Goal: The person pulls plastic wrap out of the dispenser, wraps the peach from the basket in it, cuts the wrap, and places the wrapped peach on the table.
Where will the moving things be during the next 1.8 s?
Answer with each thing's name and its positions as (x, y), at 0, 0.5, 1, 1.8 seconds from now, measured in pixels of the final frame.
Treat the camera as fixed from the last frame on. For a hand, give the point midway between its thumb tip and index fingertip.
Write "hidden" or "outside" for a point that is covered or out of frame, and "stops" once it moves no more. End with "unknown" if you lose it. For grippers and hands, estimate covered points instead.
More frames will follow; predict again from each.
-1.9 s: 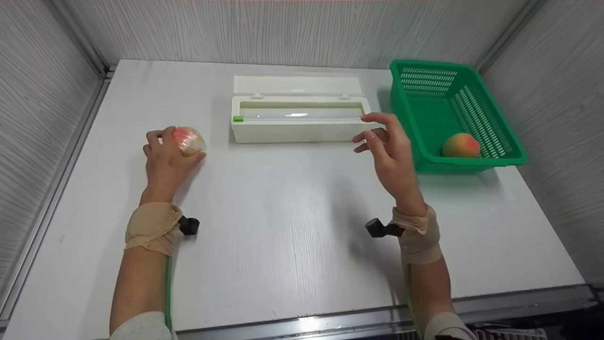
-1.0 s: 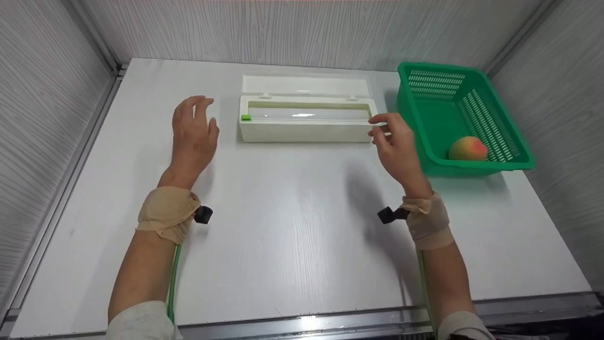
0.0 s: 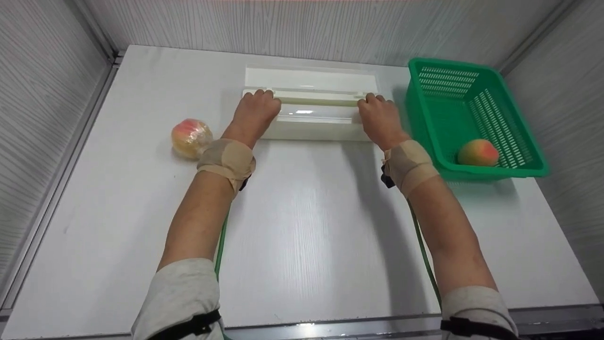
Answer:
clear plastic wrap sheet: (318, 111) (323, 112) (323, 108) (318, 99)
left hand: (265, 103) (281, 102) (277, 94) (262, 86)
right hand: (361, 104) (361, 99) (362, 94) (363, 87)

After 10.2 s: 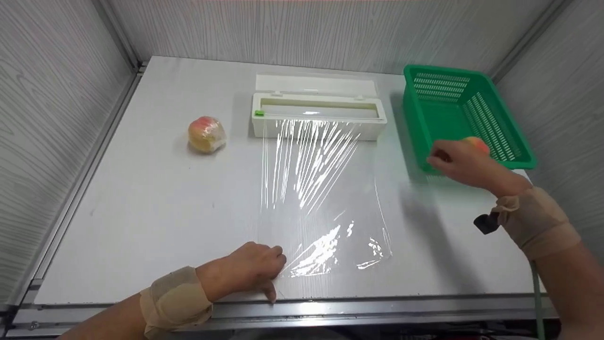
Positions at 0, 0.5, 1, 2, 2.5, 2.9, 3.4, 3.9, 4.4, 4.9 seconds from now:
yellow-red peach: (474, 147) (472, 147) (470, 147) (466, 149) (467, 143) (470, 133) (466, 119) (432, 130) (360, 196) (326, 240)
right hand: (426, 158) (457, 130) (464, 139) (455, 141) (462, 128) (468, 113) (473, 101) (437, 113) (358, 180) (319, 226)

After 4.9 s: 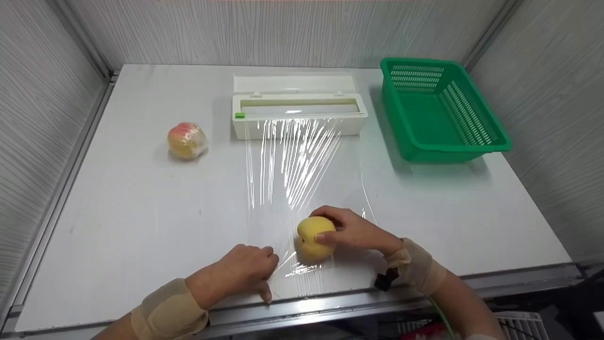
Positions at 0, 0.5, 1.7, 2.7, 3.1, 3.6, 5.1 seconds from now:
yellow-red peach: (316, 237) (316, 232) (314, 228) (314, 228) (315, 228) (314, 223) (310, 208)
clear plastic wrap sheet: (307, 195) (306, 192) (307, 186) (308, 184) (308, 183) (307, 180) (307, 170)
left hand: (262, 283) (261, 260) (289, 248) (287, 236) (312, 233) (325, 224) (322, 189)
right hand: (309, 224) (308, 219) (339, 245) (342, 238) (340, 237) (343, 233) (319, 213)

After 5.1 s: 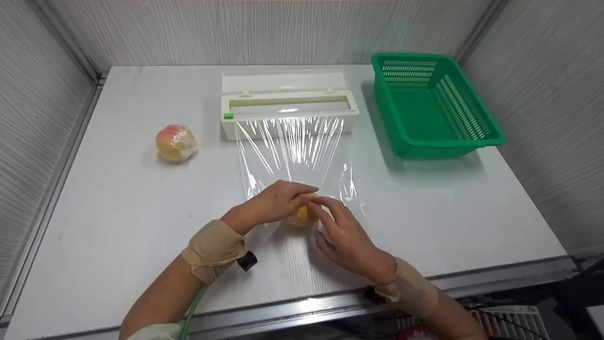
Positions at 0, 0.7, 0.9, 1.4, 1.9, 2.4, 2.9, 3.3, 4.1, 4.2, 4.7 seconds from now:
yellow-red peach: (301, 209) (301, 202) (300, 200) (297, 199) (300, 197) (302, 192) (303, 187) (303, 183) (300, 172) stops
clear plastic wrap sheet: (296, 170) (295, 166) (295, 165) (294, 165) (294, 162) (295, 160) (293, 156) (293, 151) (293, 147) stops
left hand: (312, 189) (299, 187) (291, 189) (270, 182) (300, 195) (299, 182) (300, 177) (302, 180) (300, 164) stops
right hand: (309, 214) (308, 199) (307, 198) (301, 197) (300, 192) (300, 183) (302, 174) (305, 172) (301, 168) (301, 166) (300, 163)

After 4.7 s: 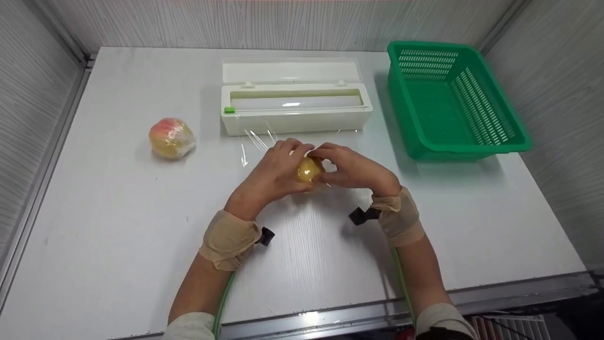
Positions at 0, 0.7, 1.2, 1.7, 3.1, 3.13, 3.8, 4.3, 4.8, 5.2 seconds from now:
yellow-red peach: (308, 170) (306, 165) (306, 153) (304, 146) (305, 139) (305, 139) (301, 139) (297, 140) (290, 140) (290, 140)
clear plastic wrap sheet: (300, 144) (302, 143) (303, 137) (303, 137) (303, 133) (302, 133) (298, 134) (293, 135) (282, 138) (282, 138)
left hand: (310, 165) (301, 160) (298, 146) (301, 147) (295, 133) (294, 133) (298, 137) (296, 136) (244, 101) (231, 106)
right hand: (307, 165) (307, 146) (300, 149) (306, 136) (304, 132) (304, 132) (303, 135) (304, 135) (282, 113) (237, 106)

